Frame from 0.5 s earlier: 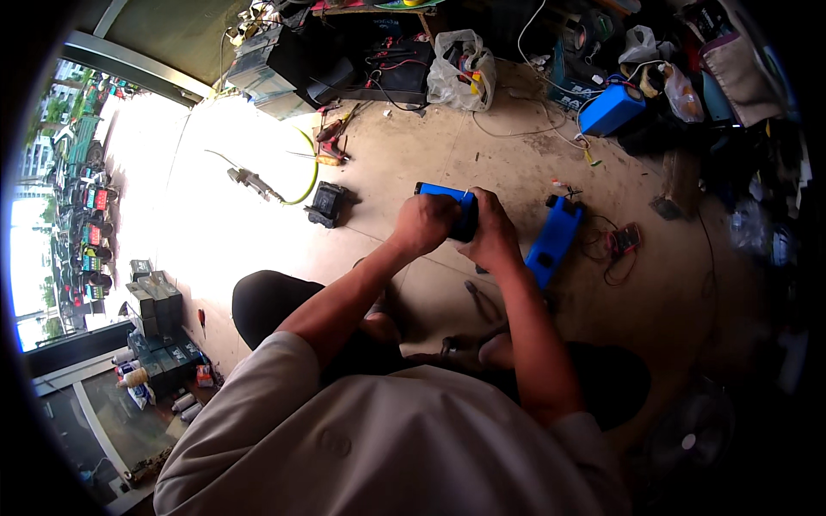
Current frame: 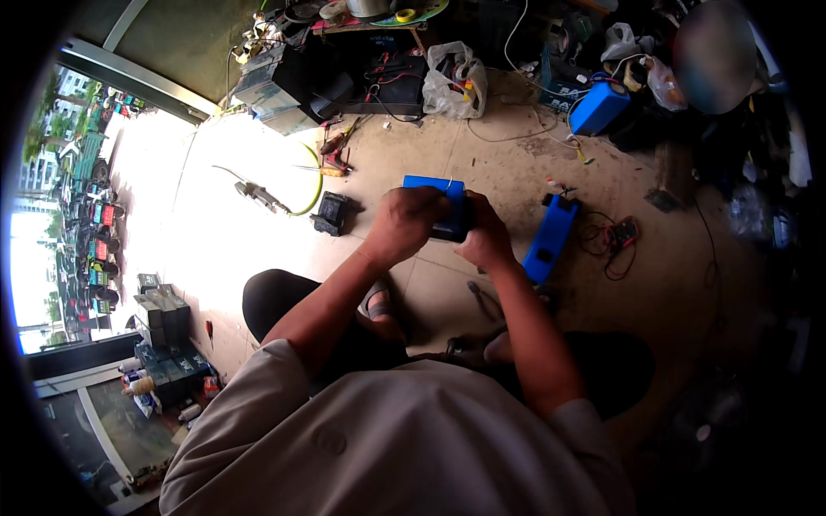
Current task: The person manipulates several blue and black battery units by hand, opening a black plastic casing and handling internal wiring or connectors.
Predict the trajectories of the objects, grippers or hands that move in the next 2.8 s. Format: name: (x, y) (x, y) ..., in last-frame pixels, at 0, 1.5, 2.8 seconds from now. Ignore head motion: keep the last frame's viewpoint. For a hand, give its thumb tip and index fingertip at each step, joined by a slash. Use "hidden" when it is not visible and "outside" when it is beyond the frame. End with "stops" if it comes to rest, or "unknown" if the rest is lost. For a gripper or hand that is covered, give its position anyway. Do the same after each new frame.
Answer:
blue battery pack with black casing: (438, 208) (401, 225) (376, 251)
left hand: (443, 205)/(439, 209) (377, 219)/(386, 227) (365, 263)/(370, 262)
right hand: (457, 236)/(461, 198) (439, 264)/(438, 209) (388, 280)/(413, 231)

